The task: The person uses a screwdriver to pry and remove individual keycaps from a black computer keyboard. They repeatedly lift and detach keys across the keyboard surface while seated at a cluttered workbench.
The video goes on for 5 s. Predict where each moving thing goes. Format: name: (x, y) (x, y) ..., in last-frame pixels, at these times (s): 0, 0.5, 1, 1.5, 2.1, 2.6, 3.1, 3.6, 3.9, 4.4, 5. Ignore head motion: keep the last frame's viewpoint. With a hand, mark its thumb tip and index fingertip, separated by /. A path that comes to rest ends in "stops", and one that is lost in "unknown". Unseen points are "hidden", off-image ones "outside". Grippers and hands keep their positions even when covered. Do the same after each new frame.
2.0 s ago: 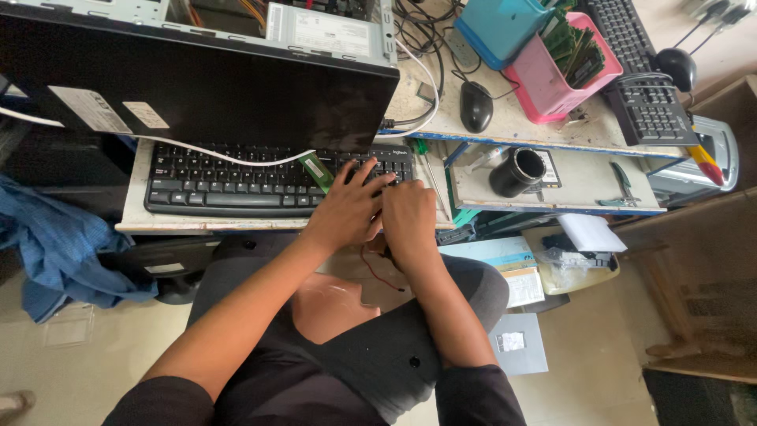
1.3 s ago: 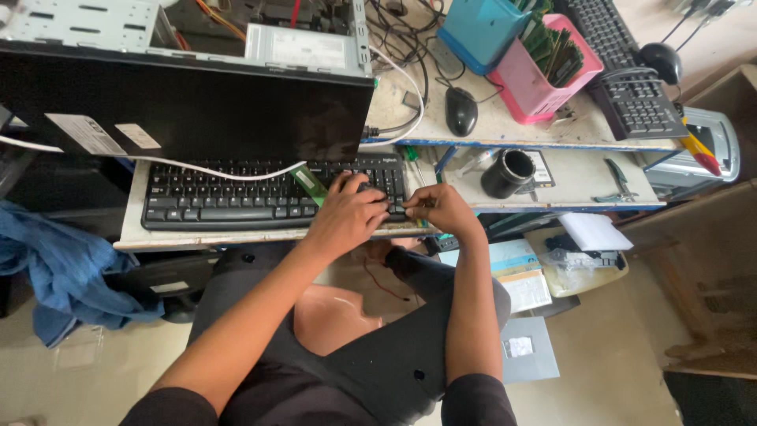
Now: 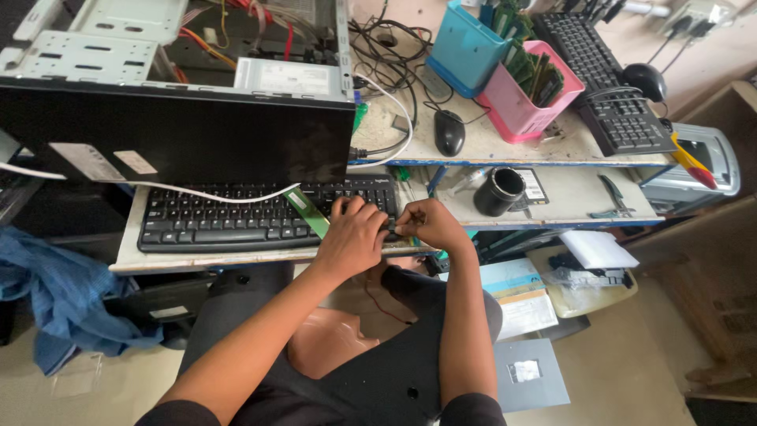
small screwdriver: (402, 222) (413, 215) (405, 220) (404, 218) (404, 216) (403, 213) (404, 217) (408, 215) (411, 213) (402, 207) (402, 206)
left hand: (383, 234)/(382, 222) (356, 217)/(352, 212) (345, 210)/(341, 205) (371, 238)/(370, 208) (378, 227)/(377, 211) (382, 224)/(382, 215) (374, 222)/(381, 214) (380, 226)/(384, 218) (380, 222)/(382, 213) (373, 218)/(375, 209) (339, 200)/(336, 194)
right hand: (399, 232)/(401, 227) (405, 221)/(409, 215) (399, 224)/(399, 220) (380, 207)/(383, 210) (401, 224)/(402, 220) (398, 219)/(401, 218) (393, 222)/(420, 230) (400, 213)/(408, 219) (402, 217)/(415, 217) (389, 212)/(403, 215) (394, 206)/(405, 205)

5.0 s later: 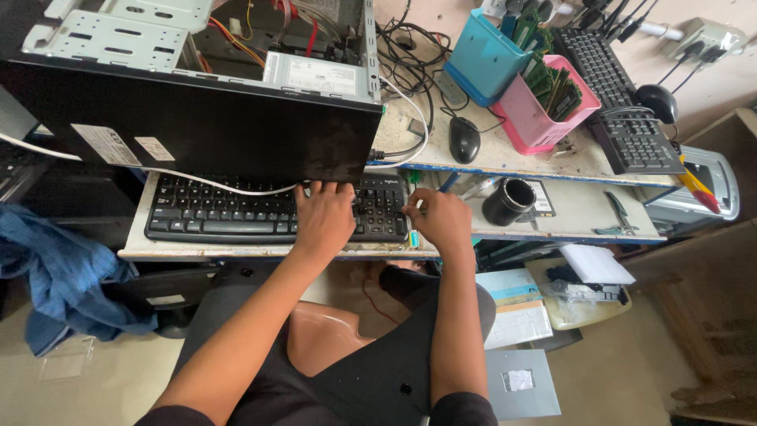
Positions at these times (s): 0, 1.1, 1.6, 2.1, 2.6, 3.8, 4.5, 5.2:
small screwdriver: (412, 209) (409, 210) (413, 207) (417, 204) hidden (405, 196) (406, 195) hidden
left hand: (349, 200)/(347, 194) (386, 223)/(384, 202) (383, 225)/(383, 206) (373, 219)/(374, 198) (381, 225)/(379, 203) (381, 218)/(381, 195) stops
right hand: (403, 209)/(414, 209) (402, 213)/(412, 215) (386, 215)/(393, 212) (405, 204)/(416, 203) (380, 189)/(382, 191) (400, 200)/(410, 197) (397, 200)/(410, 208) (396, 199)/(405, 207)

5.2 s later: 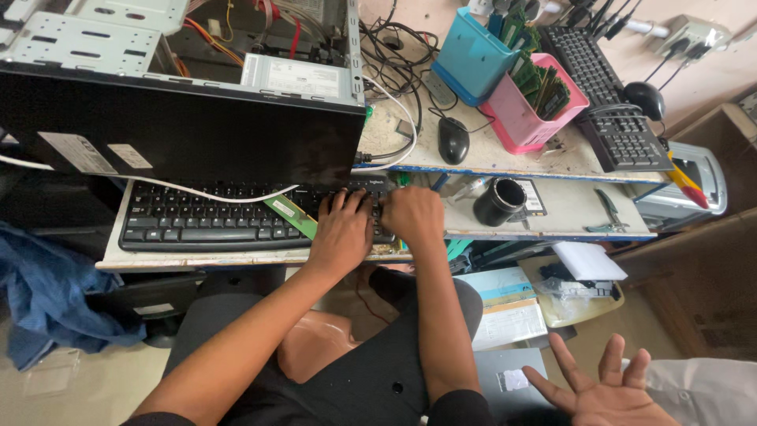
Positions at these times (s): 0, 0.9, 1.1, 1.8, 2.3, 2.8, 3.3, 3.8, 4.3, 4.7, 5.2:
small screwdriver: hidden hidden hidden (392, 202) (388, 206) (386, 203) hidden hidden hidden hidden (382, 223)
left hand: (369, 221)/(368, 200) (365, 222)/(363, 195) (366, 224)/(363, 189) (350, 228)/(339, 189) (337, 236)/(332, 196) (354, 230)/(337, 191) (364, 233)/(355, 199) (361, 233)/(361, 202) stops
right hand: (386, 201)/(396, 209) (370, 212)/(374, 210) (369, 212)/(375, 209) (378, 201)/(390, 204) (376, 209)/(381, 208) (377, 211)/(388, 211) (379, 209)/(388, 205) (379, 222)/(383, 213) (381, 226)/(380, 219) (383, 226)/(384, 222) (382, 232)/(383, 225)

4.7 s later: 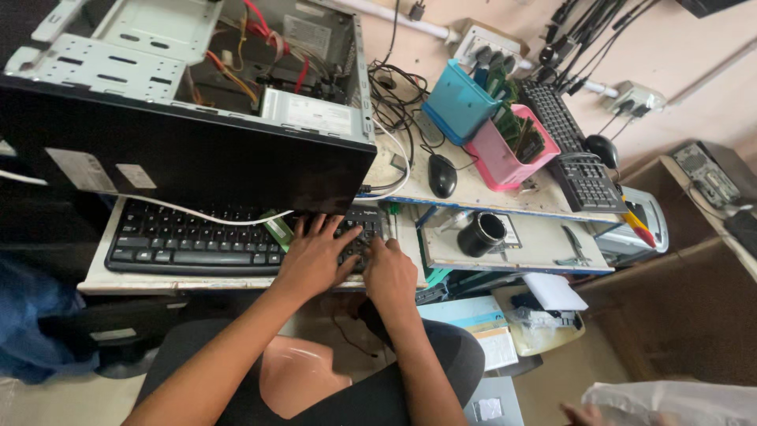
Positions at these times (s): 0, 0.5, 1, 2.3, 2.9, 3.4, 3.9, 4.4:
small screwdriver: hidden (371, 250) (372, 253) hidden (385, 229) stops
right hand: (373, 253)/(373, 249) (371, 259)/(372, 252) (371, 258)/(372, 251) (392, 234)/(384, 228) (375, 234)/(382, 227) (374, 229)/(386, 230) stops

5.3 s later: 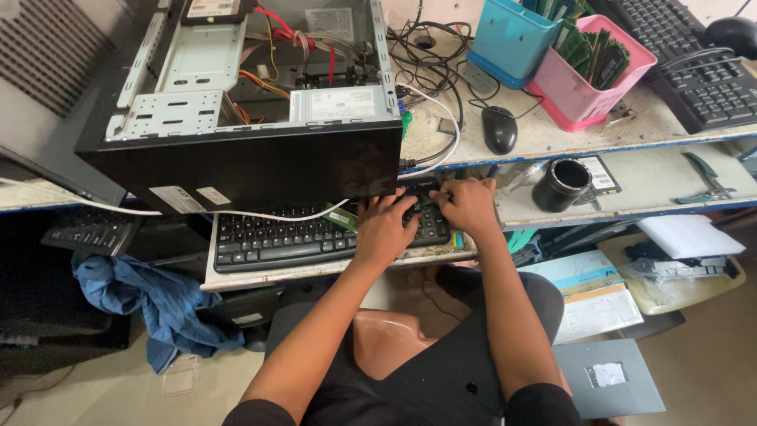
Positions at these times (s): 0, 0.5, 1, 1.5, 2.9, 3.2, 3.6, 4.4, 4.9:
green RAM stick: (342, 218) (342, 218) (342, 218) (342, 218) (342, 218) (342, 218) (342, 218) (358, 232) (348, 228)
small screwdriver: (442, 195) (442, 196) (442, 200) hidden hidden hidden (438, 191) (429, 202) (429, 203)
left hand: (418, 217)/(412, 201) (418, 211)/(414, 200) (417, 211)/(414, 197) (417, 212)/(413, 199) (405, 189)/(401, 170) (406, 209)/(402, 191) (401, 231)/(393, 194) (374, 243)/(369, 203) (375, 236)/(375, 214)
right hand: (431, 194)/(443, 198) (428, 197)/(445, 200) (425, 197)/(442, 199) (433, 189)/(442, 197) (409, 199)/(417, 199) (438, 179)/(446, 192) (428, 199)/(441, 185) (424, 209)/(422, 188) (425, 211)/(425, 191)

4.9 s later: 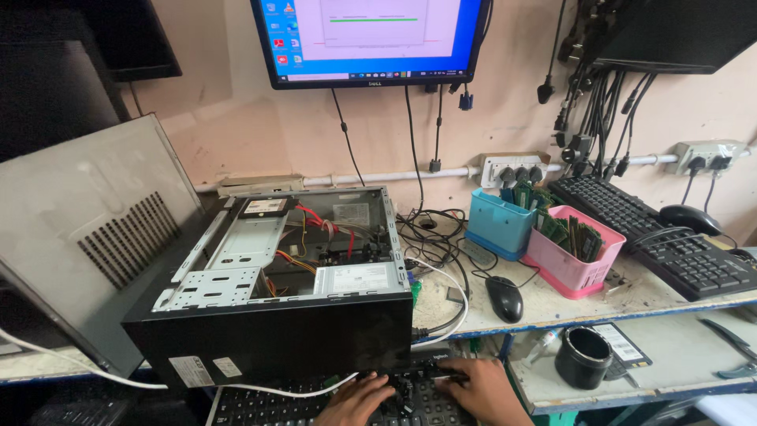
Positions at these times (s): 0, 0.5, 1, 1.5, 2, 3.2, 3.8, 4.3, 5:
green RAM stick: (360, 408) (346, 401) (344, 395) hidden hidden (326, 411) stops
small screwdriver: (447, 377) (431, 370) (433, 372) (432, 379) (414, 397) (476, 372) hidden hidden hidden
left hand: (389, 420)/(389, 391) outside outside (387, 399)/(391, 387) (380, 392)/(378, 369) (425, 406)/(421, 376) (436, 390)/(423, 358) (442, 394)/(433, 368) (442, 383)/(433, 368)
right hand: (443, 387)/(442, 363) (434, 378)/(432, 355) (434, 380)/(427, 360) (426, 388)/(426, 368) (400, 399)/(400, 372) (461, 353)/(466, 354) (463, 364)/(469, 364) (440, 366)/(447, 361) (464, 356)/(468, 359)

